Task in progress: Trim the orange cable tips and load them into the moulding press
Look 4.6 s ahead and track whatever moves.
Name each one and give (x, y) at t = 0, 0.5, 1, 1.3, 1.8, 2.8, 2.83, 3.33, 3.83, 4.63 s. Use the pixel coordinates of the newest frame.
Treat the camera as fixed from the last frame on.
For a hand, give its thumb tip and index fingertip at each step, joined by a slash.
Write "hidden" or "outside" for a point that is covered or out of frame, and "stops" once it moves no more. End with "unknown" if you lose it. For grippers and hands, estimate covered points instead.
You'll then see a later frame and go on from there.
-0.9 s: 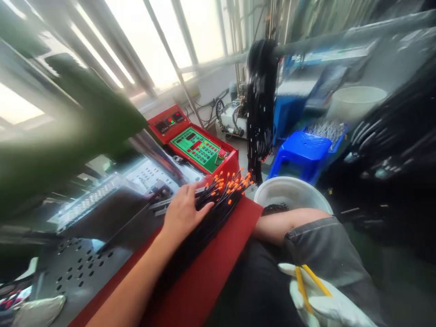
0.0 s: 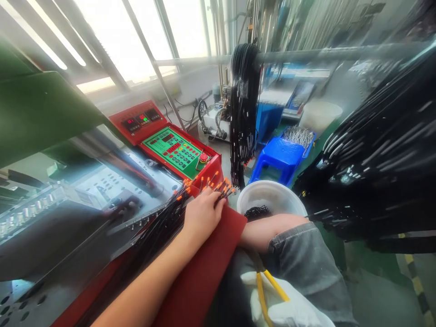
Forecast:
yellow-handled cutting pliers: (266, 282) (273, 246) (270, 244) (287, 244) (313, 238) (272, 241) stops
black cable with orange tip: hidden (230, 203) (233, 211) (225, 202) (257, 223) (252, 216) stops
left hand: (224, 200)/(223, 200) (231, 201)/(237, 202) (232, 203)/(238, 210) (233, 206)/(232, 199) (259, 239)/(261, 238) (259, 222)/(264, 226) (259, 223)/(264, 226) (258, 222)/(262, 222) (260, 222)/(262, 232) (258, 220)/(256, 240)
right hand: (277, 321)/(245, 284) (275, 278)/(254, 249) (263, 275)/(253, 257) (282, 274)/(273, 265) (308, 261)/(293, 240) (270, 257)/(266, 220) (270, 257)/(266, 220) (270, 258)/(261, 227) (268, 255)/(266, 224) (266, 252)/(260, 231)

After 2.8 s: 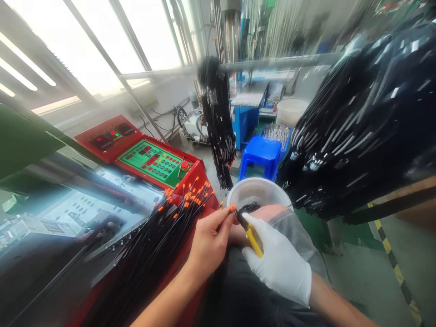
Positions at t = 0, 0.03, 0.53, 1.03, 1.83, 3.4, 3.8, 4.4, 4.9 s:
yellow-handled cutting pliers: (250, 233) (250, 234) (250, 235) (250, 232) (249, 233) (321, 246) (294, 245) (240, 241) (239, 242)
black cable with orange tip: (228, 214) (227, 214) (228, 214) (229, 214) (228, 213) (249, 259) stops
black cable with orange tip: hidden hidden hidden hidden hidden (218, 209) (216, 217) (214, 225) (215, 224)
left hand: (234, 219)/(240, 221) (234, 219)/(240, 221) (234, 219)/(239, 218) (235, 218)/(239, 227) (234, 217)/(235, 236) (221, 217)/(219, 220) (221, 219)/(227, 222) (220, 226)/(221, 227) (222, 226)/(223, 226)
right hand: (249, 248)/(243, 216) (249, 248)/(243, 215) (248, 249)/(239, 222) (248, 247)/(245, 219) (245, 245)/(239, 227) (324, 255)/(318, 236) unknown

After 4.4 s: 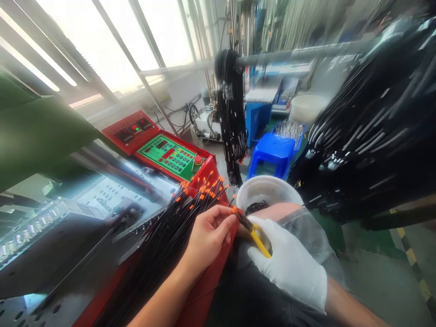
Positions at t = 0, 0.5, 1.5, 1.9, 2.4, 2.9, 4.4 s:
yellow-handled cutting pliers: (255, 233) (254, 235) (285, 216) (287, 218) (291, 219) (289, 220) (279, 224)
black cable with orange tip: hidden hidden hidden hidden hidden (215, 188) (226, 213)
left hand: (237, 217)/(237, 218) (238, 218)/(239, 218) (214, 231)/(211, 234) (220, 233)/(219, 236) (237, 235)/(237, 239) (220, 197)/(218, 198) (230, 218)/(230, 224)
right hand: (256, 249)/(249, 219) (255, 245)/(246, 223) (280, 224)/(274, 212) (282, 226)/(275, 216) (287, 227)/(282, 227) (283, 229)/(277, 222) (274, 234)/(267, 224)

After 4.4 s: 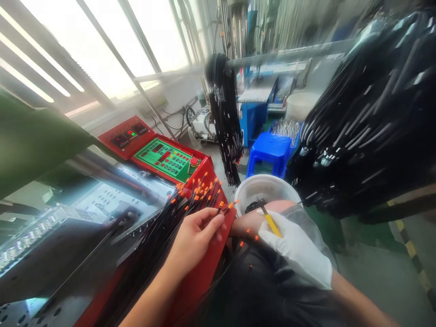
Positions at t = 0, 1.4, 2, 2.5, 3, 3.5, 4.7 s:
yellow-handled cutting pliers: (270, 221) (238, 239) (237, 237) (264, 211) (265, 214) (267, 215) (267, 221)
black cable with orange tip: (218, 212) (213, 222) (213, 220) (233, 249) hidden hidden hidden
left hand: (222, 217)/(223, 222) (218, 226)/(218, 227) (218, 224)/(219, 226) (236, 241)/(240, 245) (201, 222)/(201, 226) (211, 247)/(207, 255) (229, 201)/(231, 204)
right hand: (265, 230)/(260, 221) (237, 255)/(231, 223) (235, 251)/(231, 226) (256, 214)/(252, 209) (259, 224)/(254, 216) (261, 223)/(257, 212) (260, 232)/(257, 212)

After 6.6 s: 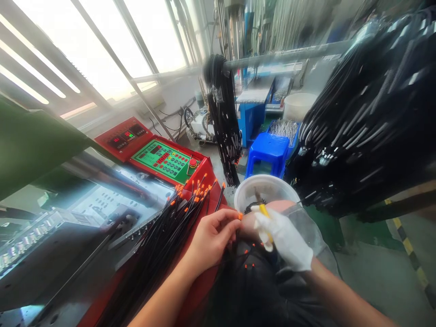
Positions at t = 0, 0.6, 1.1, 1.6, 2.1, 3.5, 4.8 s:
yellow-handled cutting pliers: (263, 210) (281, 208) (279, 208) (258, 223) (258, 223) (263, 227) (292, 208)
black cable with orange tip: (235, 220) (230, 240) (230, 240) hidden hidden hidden hidden
black cable with orange tip: (220, 197) (220, 192) (244, 204) (240, 206) (239, 206) (241, 207) (253, 225)
left hand: (240, 221)/(242, 220) (225, 194)/(225, 191) (249, 206)/(251, 217) (245, 209)/(246, 222) (245, 209)/(244, 221) (245, 211)/(247, 228) (263, 233)/(264, 221)
right hand: (256, 214)/(252, 214) (276, 210)/(267, 205) (274, 217)/(265, 209) (256, 236)/(253, 210) (255, 232)/(253, 211) (260, 235)/(257, 210) (289, 207)/(277, 200)

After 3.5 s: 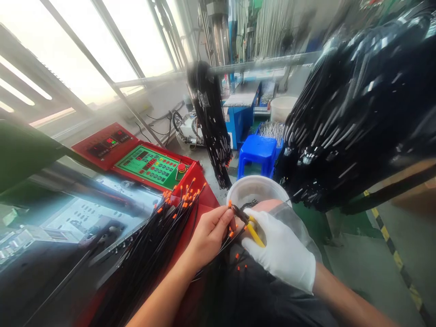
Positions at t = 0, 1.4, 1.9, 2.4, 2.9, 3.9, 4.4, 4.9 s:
yellow-handled cutting pliers: (250, 228) (277, 208) (309, 232) (304, 222) (276, 222) (279, 226) (274, 227) (258, 231)
black cable with orange tip: (226, 211) (239, 227) (223, 239) stops
black cable with orange tip: hidden hidden hidden hidden hidden (162, 218) (199, 233) (199, 229)
left hand: (232, 214)/(235, 231) (250, 234)/(251, 222) (188, 235)/(186, 236) (208, 239)/(208, 238) (212, 220)/(213, 216) (166, 223)/(165, 222) (198, 226)/(199, 235) (201, 226)/(203, 231)
right hand: (248, 237)/(244, 212) (274, 206)/(264, 201) (234, 210)/(237, 201) (260, 217)/(254, 208) (277, 233)/(266, 211) (278, 236)/(270, 219) (274, 239)/(264, 220) (258, 244)/(247, 222)

